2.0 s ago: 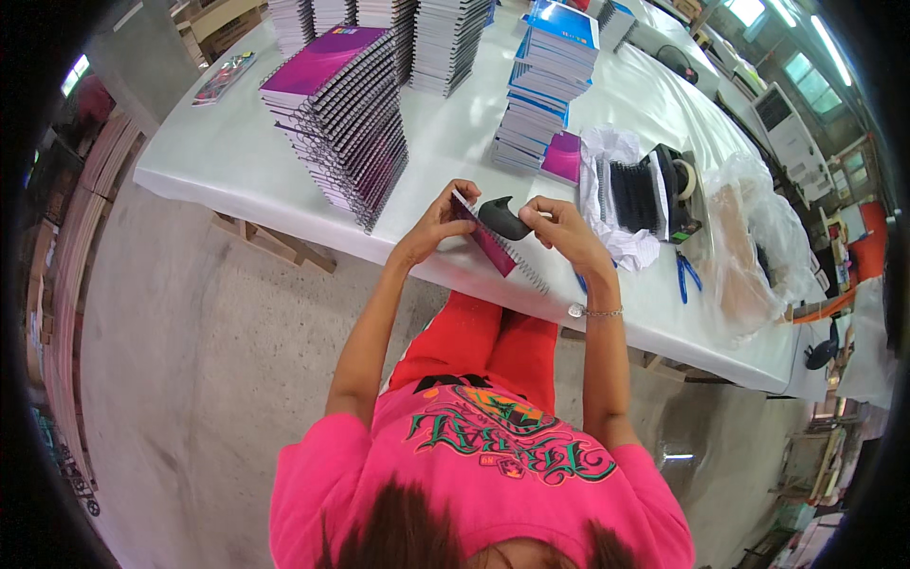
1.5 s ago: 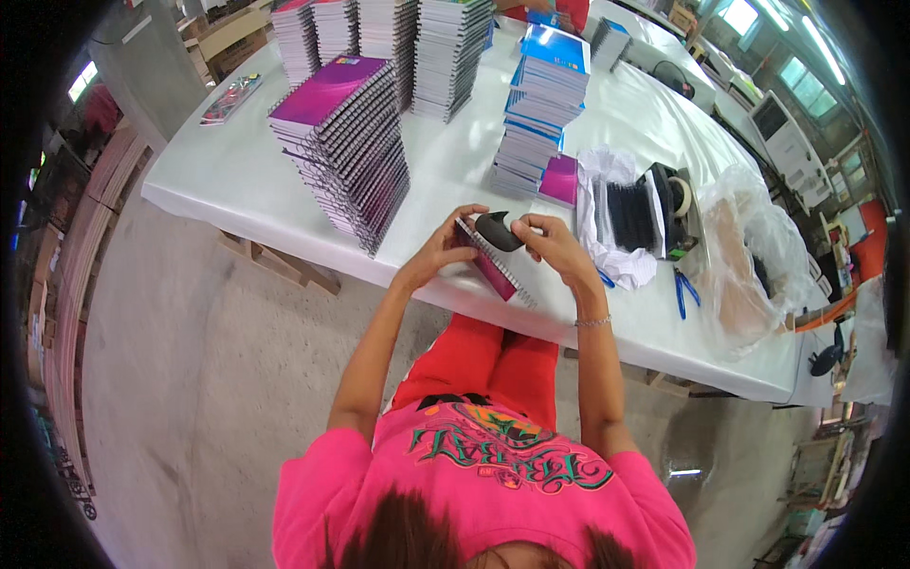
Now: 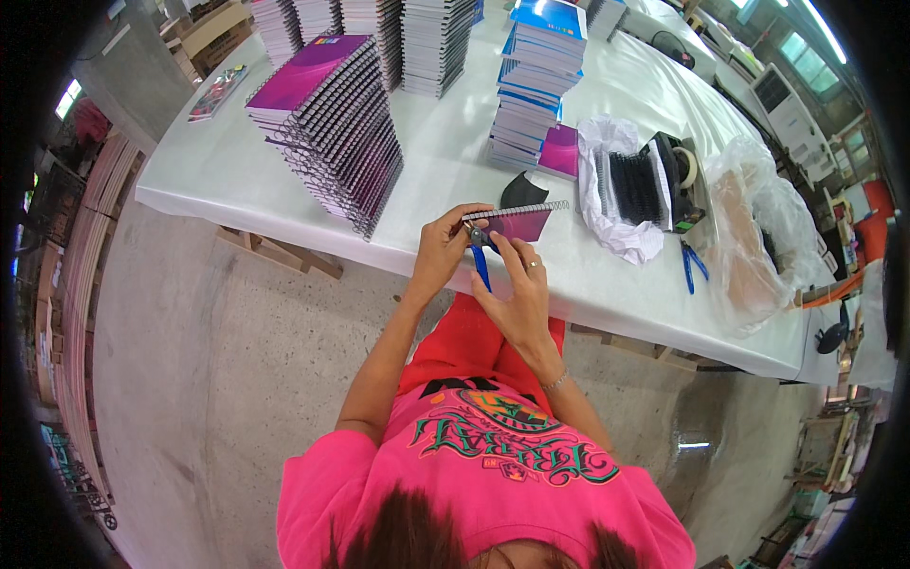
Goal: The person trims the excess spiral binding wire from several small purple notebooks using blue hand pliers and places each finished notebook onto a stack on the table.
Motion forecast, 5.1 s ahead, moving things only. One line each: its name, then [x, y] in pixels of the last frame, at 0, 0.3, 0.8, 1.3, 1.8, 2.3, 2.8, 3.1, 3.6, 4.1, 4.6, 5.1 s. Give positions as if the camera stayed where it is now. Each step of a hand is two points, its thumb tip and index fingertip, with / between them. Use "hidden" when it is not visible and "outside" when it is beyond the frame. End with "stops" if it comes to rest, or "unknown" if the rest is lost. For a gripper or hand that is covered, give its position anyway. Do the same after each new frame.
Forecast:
small purple spiral notebook: [513, 223] [514, 225] [505, 226] [305, 41] [306, 65] [316, 56] [303, 69] stops
small purple spiral notebook: [560, 149] [560, 149] [560, 149] [560, 149] [560, 149] [560, 149] [559, 149] [550, 152] [589, 162] [526, 233] [510, 244] [500, 240]
blue-handled pliers: [479, 250] [478, 251] [505, 273] [567, 237] [570, 237] [582, 232] stops
black spiral binding wire: hidden hidden hidden hidden hidden hidden hidden hidden hidden hidden [615, 192] [583, 248]
left hand: [469, 228]/[487, 209] [465, 232]/[487, 211] [470, 229]/[478, 209] [255, 39]/[245, 35] [255, 70]/[252, 72] [345, 61]/[303, 18] [359, 80]/[325, 16] [433, 118]/[428, 15] [554, 249]/[566, 202] [504, 222]/[515, 216] [530, 258]/[511, 226] [533, 253]/[508, 229]
right hand: [478, 277]/[498, 234] [479, 276]/[495, 236] [510, 268]/[499, 258] [564, 245]/[571, 223] [565, 244]/[571, 222] [575, 215]/[577, 207] [560, 171]/[573, 158] [546, 163]/[580, 169] [594, 180]/[611, 175] [607, 186]/[611, 182] [611, 172]/[613, 160] [570, 238]/[562, 223]

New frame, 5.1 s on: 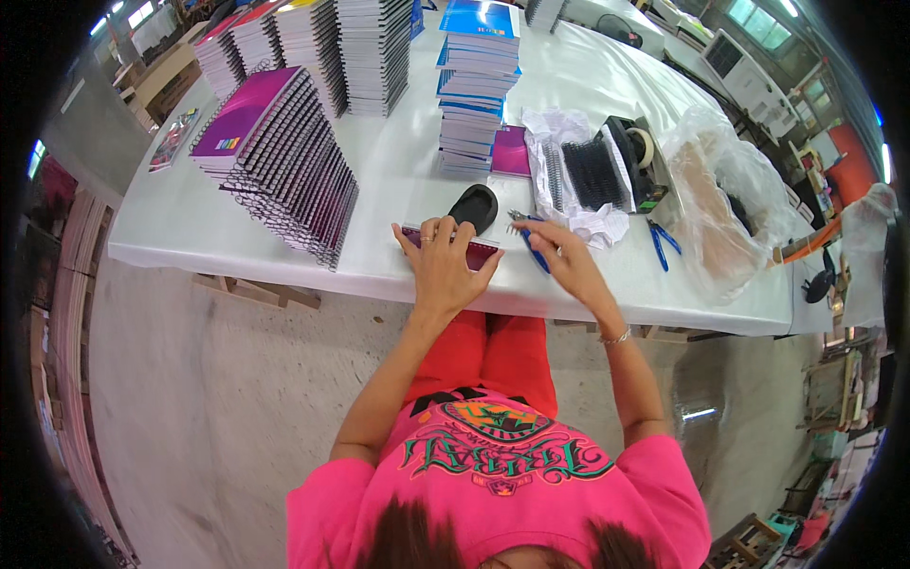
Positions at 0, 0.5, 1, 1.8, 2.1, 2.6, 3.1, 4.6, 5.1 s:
small purple spiral notebook: [462, 250] [461, 249] [458, 247] [459, 252] [429, 248] [437, 246] [433, 253] [443, 260] [455, 255]
black curved rubber pad: [473, 208] [473, 208] [473, 208] [473, 208] [475, 211] [492, 230] [484, 252] [460, 237] [468, 225]
black spiral binding wire: [547, 245] [532, 255] [537, 251] [528, 259] [506, 269] [511, 279] [499, 275] [469, 270] [473, 256]
left hand: [499, 257]/[470, 237] [495, 254]/[473, 238] [496, 255]/[475, 238] [457, 253]/[431, 227] [440, 251]/[409, 221] [449, 258]/[412, 218] [453, 265]/[408, 202] [458, 278]/[422, 210] [436, 244]/[430, 219]
right hand: [532, 236]/[523, 223] [516, 252]/[505, 244] [510, 250]/[508, 246] [496, 245]/[493, 242] [477, 239]/[484, 211] [519, 237]/[512, 241] [499, 258]/[501, 252] [476, 252]/[482, 250] [473, 246]/[483, 239]

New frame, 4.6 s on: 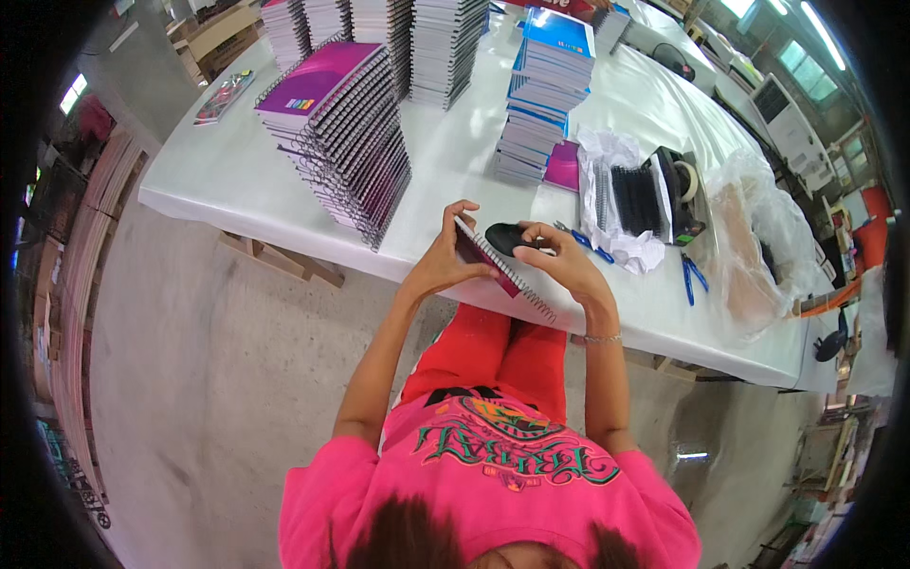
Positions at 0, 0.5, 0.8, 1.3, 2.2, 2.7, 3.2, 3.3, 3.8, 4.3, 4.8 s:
small purple spiral notebook: [485, 259] [498, 256] [503, 256] [501, 260] [496, 246] [502, 252] stops
black curved rubber pad: [508, 239] [518, 230] [515, 235] [522, 235] [529, 236] [537, 216] [519, 220] [507, 222] [505, 226] [512, 221] [501, 216]
black spiral binding wire: [509, 273] [516, 260] [521, 258] [523, 261] [497, 231] [531, 260] [528, 257] [517, 241] stops
left hand: [496, 279]/[471, 208] [481, 243]/[478, 217] [482, 240]/[480, 224] [484, 241]/[481, 228] [484, 232]/[478, 216] [484, 243]/[476, 222] [482, 246]/[477, 229] [478, 242]/[474, 226] [481, 235]/[477, 222] [482, 238]/[476, 220] [475, 240]/[465, 220]
right hand: [521, 256]/[525, 255] [520, 250]/[529, 245] [539, 243]/[544, 244] [544, 235]/[545, 239] [532, 276]/[539, 264] [558, 233]/[558, 230] [530, 232]/[537, 226] [522, 232]/[533, 224] [518, 226]/[525, 229] [518, 222]/[520, 226] [512, 227]/[515, 219]

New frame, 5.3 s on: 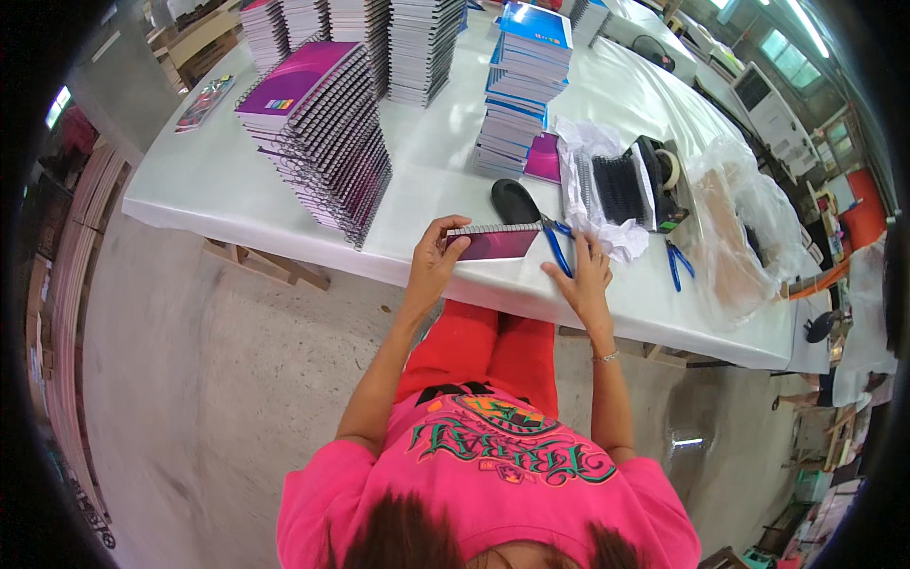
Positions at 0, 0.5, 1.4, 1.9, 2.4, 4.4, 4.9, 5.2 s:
small purple spiral notebook: [492, 242] [488, 235] [492, 238] [492, 238] [360, 80] [302, 74] stops
small purple spiral notebook: [543, 158] [543, 158] [543, 158] [543, 158] [543, 158] [556, 156] [538, 300] [498, 221]
blue-handled pliers: [559, 240] [562, 247] [486, 262] [493, 283] [574, 241] [585, 256] stops
black spiral binding wire: [493, 228] [488, 213] [487, 223] [485, 224] [369, 30] [330, 76] stops
left hand: [470, 241]/[464, 219] [462, 222]/[456, 218] [454, 241]/[458, 223] [456, 249]/[460, 229] [281, 56]/[296, 33] [497, 193]/[507, 191] [527, 271]/[553, 272] [483, 225]/[492, 204]
right hand: [545, 264]/[578, 231] [556, 259]/[581, 234] [468, 287]/[488, 254] [494, 269]/[459, 288] [571, 254]/[585, 230] [576, 181]/[576, 176] [579, 240]/[564, 238] [588, 182]/[594, 164]

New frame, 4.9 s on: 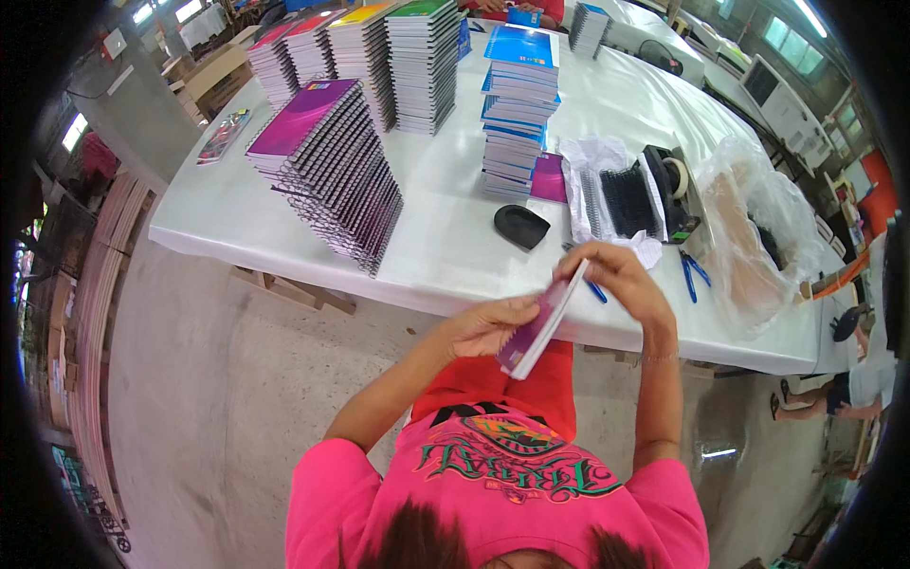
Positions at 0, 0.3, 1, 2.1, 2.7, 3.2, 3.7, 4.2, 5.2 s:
small purple spiral notebook: [540, 321] [503, 246] [470, 254] [470, 247] [465, 250] [458, 254] [471, 256] [473, 266] [483, 273]
black curved rubber pad: [522, 226] [522, 226] [522, 226] [522, 226] [522, 226] [522, 226] [512, 232] [511, 267] [496, 262]
black spiral binding wire: hidden hidden [577, 208] [539, 255] [538, 253] [545, 272] [556, 277] [546, 295] [520, 282]
left hand: [532, 293]/[561, 292] [491, 249]/[500, 227] [511, 259]/[483, 240] [509, 253]/[486, 239] [466, 245]/[449, 224] [451, 246]/[437, 229] [468, 251]/[450, 228] [493, 268]/[459, 213] [497, 279]/[472, 221]
right hand: [582, 259]/[568, 257] [600, 197]/[606, 178] [582, 208]/[574, 193] [519, 245]/[520, 245] [516, 238]/[511, 231] [524, 260]/[519, 243] [539, 245]/[539, 241] [549, 253]/[555, 259] [521, 250]/[529, 257]

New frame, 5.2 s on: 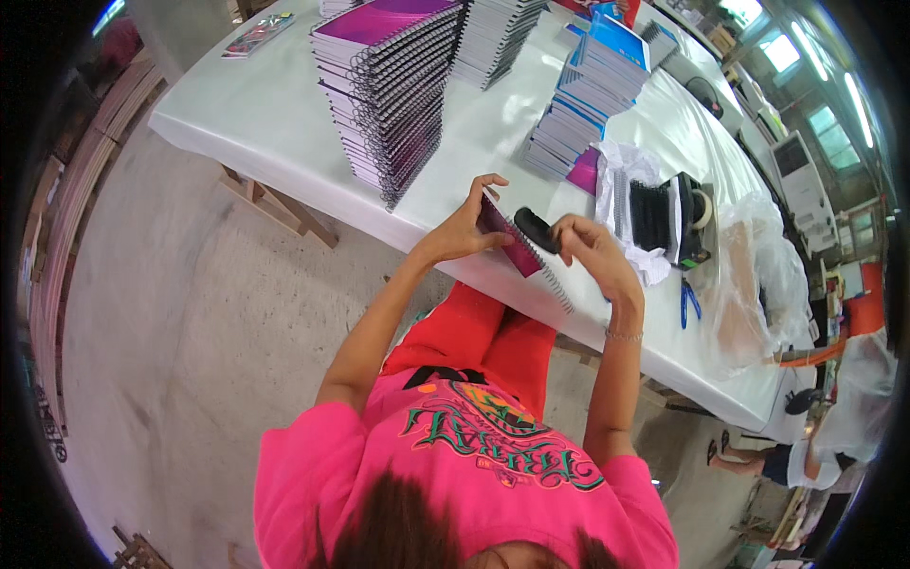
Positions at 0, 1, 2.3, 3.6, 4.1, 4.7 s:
small purple spiral notebook: [509, 238] [519, 232] [534, 226] [508, 163] [383, 8] [403, 9]
black curved rubber pad: [536, 229] [539, 184] stops
blue-handled pliers: [618, 265] [618, 265] [546, 256] [581, 250] [582, 249] [580, 265]
black spiral binding wire: [535, 257] [528, 226] [543, 213] [511, 133] [409, 25] [416, 21]
left hand: [512, 248]/[501, 184] [514, 233]/[501, 183] [507, 222]/[508, 213] [467, 149]/[467, 131] outside [439, 45]/outside
right hand: [548, 226]/[551, 236] [551, 214]/[557, 195] [528, 276]/[535, 266] [573, 260]/[583, 240] [577, 257]/[586, 238] [585, 212]/[596, 203]

